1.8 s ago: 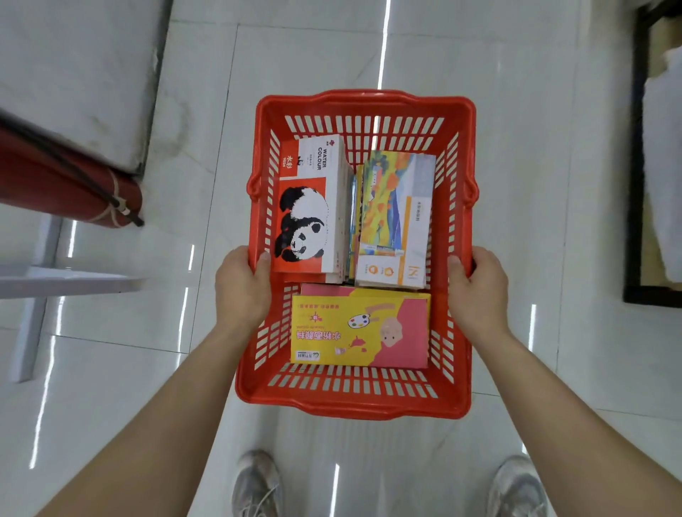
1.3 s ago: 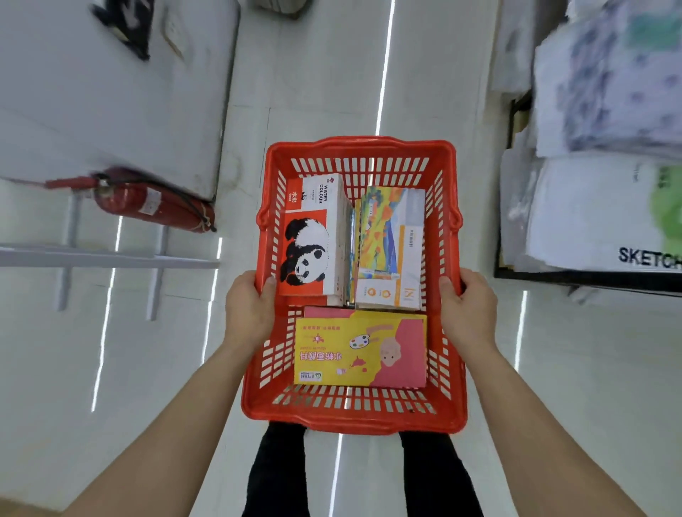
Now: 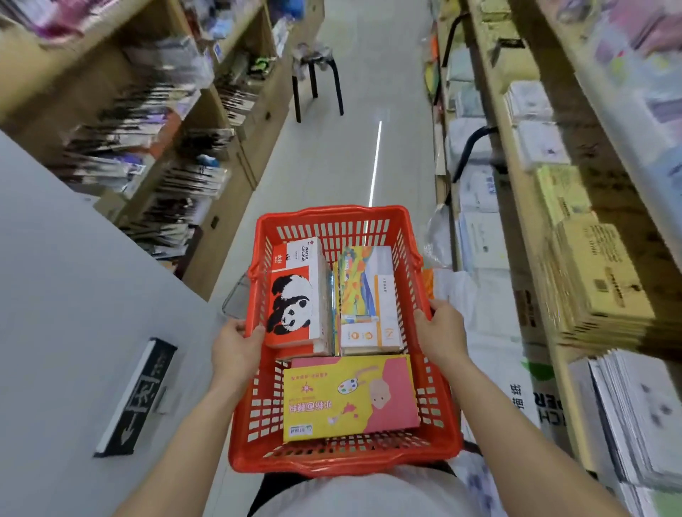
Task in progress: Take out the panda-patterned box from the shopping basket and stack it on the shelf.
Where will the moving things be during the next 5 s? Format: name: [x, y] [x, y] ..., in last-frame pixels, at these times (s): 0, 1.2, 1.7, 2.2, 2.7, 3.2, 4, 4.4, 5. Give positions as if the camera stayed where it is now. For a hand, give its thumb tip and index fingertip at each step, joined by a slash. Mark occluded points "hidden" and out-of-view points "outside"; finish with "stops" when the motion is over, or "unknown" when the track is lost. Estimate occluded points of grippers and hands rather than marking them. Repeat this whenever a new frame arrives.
red plastic shopping basket: [341, 339] [349, 53] [331, 15] outside [308, 10] [307, 27] stops
pair of panda watercolour boxes: [297, 295] [325, 35] outside outside outside [293, 11] [294, 20] [294, 21] [313, 6]
stack of colorful white paint boxes: [368, 298] [359, 12] outside outside outside outside outside stops
left hand: [262, 318]/[255, 328] [310, 39]/[308, 39] [298, 3]/[298, 4] outside [284, 2]/[283, 1] [283, 17]/[282, 17] [282, 12]/[284, 9] [283, 12]/[284, 9] [289, 2]/[288, 2]
right hand: [421, 310]/[412, 314] [385, 30]/[381, 34] outside outside outside [324, 11]/[324, 14] [292, 17]/[300, 20] [291, 16]/[300, 22] [311, 7]/[316, 7]

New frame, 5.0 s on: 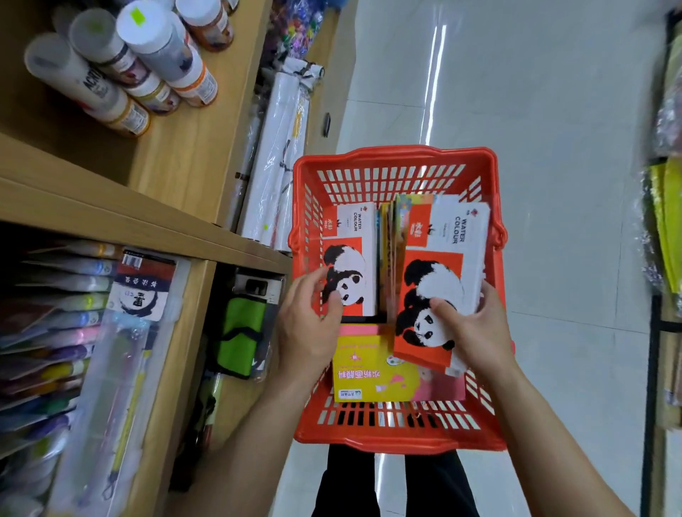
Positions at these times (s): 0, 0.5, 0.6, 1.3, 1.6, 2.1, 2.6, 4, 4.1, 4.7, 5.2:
pair of panda watercolour boxes: [440, 285] [438, 321] [436, 321] [439, 321] [437, 320] [447, 312] [443, 330] hidden hidden hidden hidden
panda watercolour box: [350, 259] [350, 259] [350, 259] [361, 260] [361, 261] [334, 285] outside hidden hidden hidden hidden
left hand: [332, 289]/[325, 265] [368, 264]/[348, 243] [365, 265]/[356, 243] [357, 273]/[332, 251] [366, 276]/[340, 256] [325, 307]/[304, 283] outside unknown
right hand: [432, 300]/[452, 280] [432, 335]/[446, 315] [433, 335]/[446, 315] [430, 334]/[446, 314] [430, 334]/[446, 314] [447, 338]/[454, 312] [485, 444]/[437, 330] unknown

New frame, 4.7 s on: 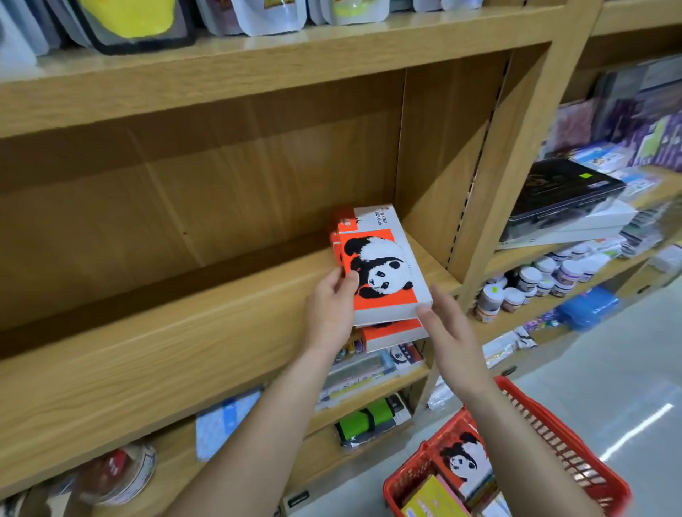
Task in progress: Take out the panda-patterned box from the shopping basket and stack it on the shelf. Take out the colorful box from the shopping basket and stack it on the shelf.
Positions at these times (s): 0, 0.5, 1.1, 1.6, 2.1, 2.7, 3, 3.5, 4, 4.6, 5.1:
pair of panda watercolour boxes: [386, 330] [381, 295] [396, 251] [396, 243] [400, 247] stops
panda watercolour box: [378, 267] [371, 235] [395, 212] stops
stack of colorful white paint boxes: [494, 506] [494, 506] [494, 506] [494, 506] [494, 506] [494, 506] [555, 475] [551, 467] [547, 461] [570, 434] [505, 395]
left hand: [356, 269]/[363, 267] [394, 320]/[355, 250] [403, 274]/[371, 232] [403, 264]/[378, 237] [449, 452]/[450, 431] [489, 491]/[480, 467] [509, 494]/[494, 475] [503, 499]/[499, 482] [510, 492]/[492, 474] [511, 464]/[496, 441] [434, 422]/[412, 373]
right hand: [419, 302]/[423, 279] [413, 250]/[400, 263] [420, 287]/[429, 263] [414, 296]/[426, 272] [519, 479]/[545, 467] outside outside [513, 510]/outside [511, 500]/[523, 500] [527, 472]/[528, 463] [461, 393]/[462, 362]

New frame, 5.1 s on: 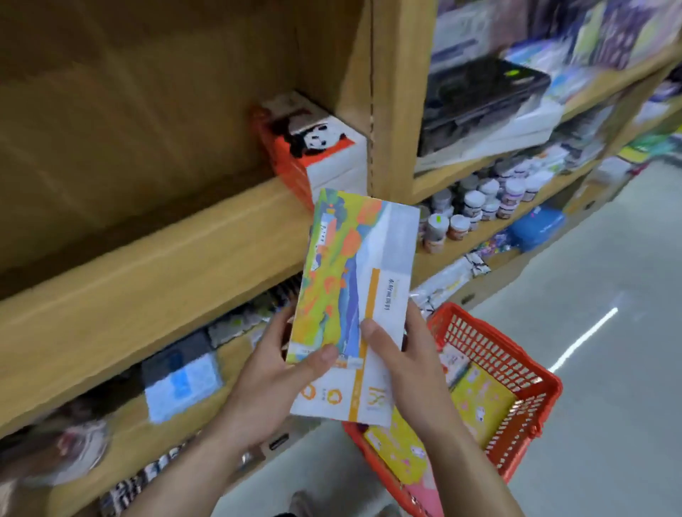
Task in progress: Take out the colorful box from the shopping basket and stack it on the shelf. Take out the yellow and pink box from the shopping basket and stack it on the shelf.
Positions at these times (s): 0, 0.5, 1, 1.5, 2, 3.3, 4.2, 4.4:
panda watercolour box: [452, 365] [452, 365] [452, 365] [452, 365] [452, 365] [452, 365] [452, 365] [428, 376]
stack of colorful white paint boxes: [354, 306] [130, 268] [135, 254] [194, 199] [237, 181] [256, 189] stops
left hand: [336, 352]/[319, 306] [162, 276]/[181, 291] [166, 289]/[119, 249] [250, 269]/[170, 201] [261, 242]/[216, 195] [322, 345]/[323, 327] [412, 360]/[416, 330] [411, 360]/[416, 330]
right hand: [363, 317]/[370, 287] [200, 244]/[192, 247] [225, 226]/[227, 222] [271, 217]/[281, 203] [289, 227]/[301, 198] [394, 318]/[413, 298] [446, 385]/[460, 380] [454, 363]/[462, 362]

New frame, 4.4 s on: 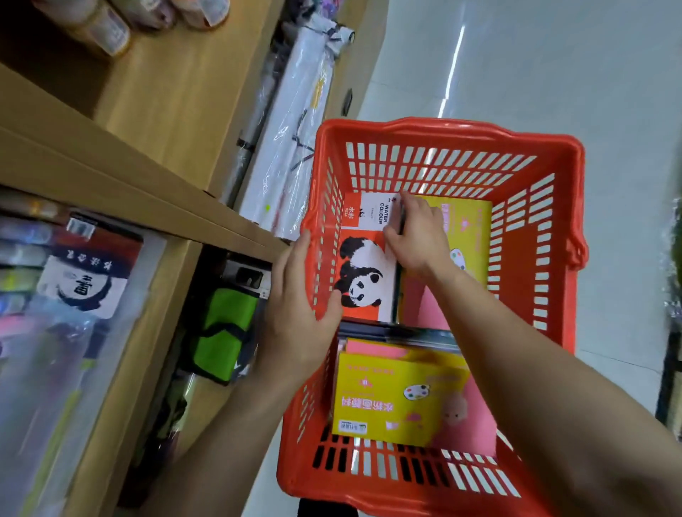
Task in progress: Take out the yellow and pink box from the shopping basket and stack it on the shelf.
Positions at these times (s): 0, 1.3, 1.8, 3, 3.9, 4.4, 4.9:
panda watercolour box: [367, 257] [393, 255] [554, 362] [540, 376] [547, 444] hidden hidden
left hand: [330, 290]/[303, 231] [328, 287]/[305, 234] [413, 280]/[379, 253] [446, 277]/[405, 254] unknown
right hand: [393, 224]/[401, 210] [393, 251]/[416, 233] [597, 347]/[651, 305] [578, 361]/[617, 320] unknown

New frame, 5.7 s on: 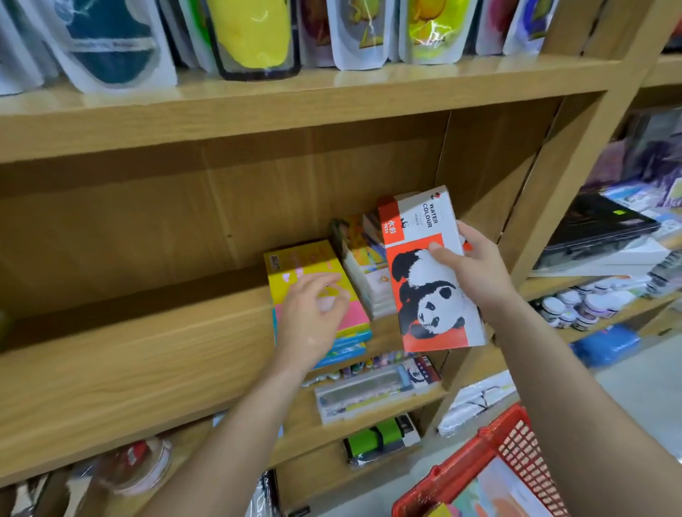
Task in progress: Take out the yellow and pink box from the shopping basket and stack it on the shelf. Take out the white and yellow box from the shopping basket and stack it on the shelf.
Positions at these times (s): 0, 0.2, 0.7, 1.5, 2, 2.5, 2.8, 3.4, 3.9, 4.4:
panda watercolour box: [430, 272] [443, 262] [433, 223] [433, 218] [433, 218] [433, 218] [433, 218] [433, 218] hidden hidden
yellow-pink box stacked with blue boxes: [315, 296] [312, 298] [312, 298] [316, 300] [319, 282] [324, 280] [321, 288] [321, 288] hidden hidden
left hand: [344, 295]/[337, 275] [431, 276]/[407, 242] [429, 221]/[424, 234] [312, 383]/[284, 313] [324, 336]/[289, 286] [319, 332]/[288, 285] [336, 397]/[329, 363] [442, 516]/[441, 479] [447, 510]/[453, 492] [442, 514]/[446, 478]
right hand: [431, 243]/[434, 229] [443, 233]/[443, 216] [475, 240]/[474, 223] [359, 337]/[361, 307] [363, 327]/[375, 311] [358, 317]/[376, 316] [414, 388]/[430, 386] outside outside outside

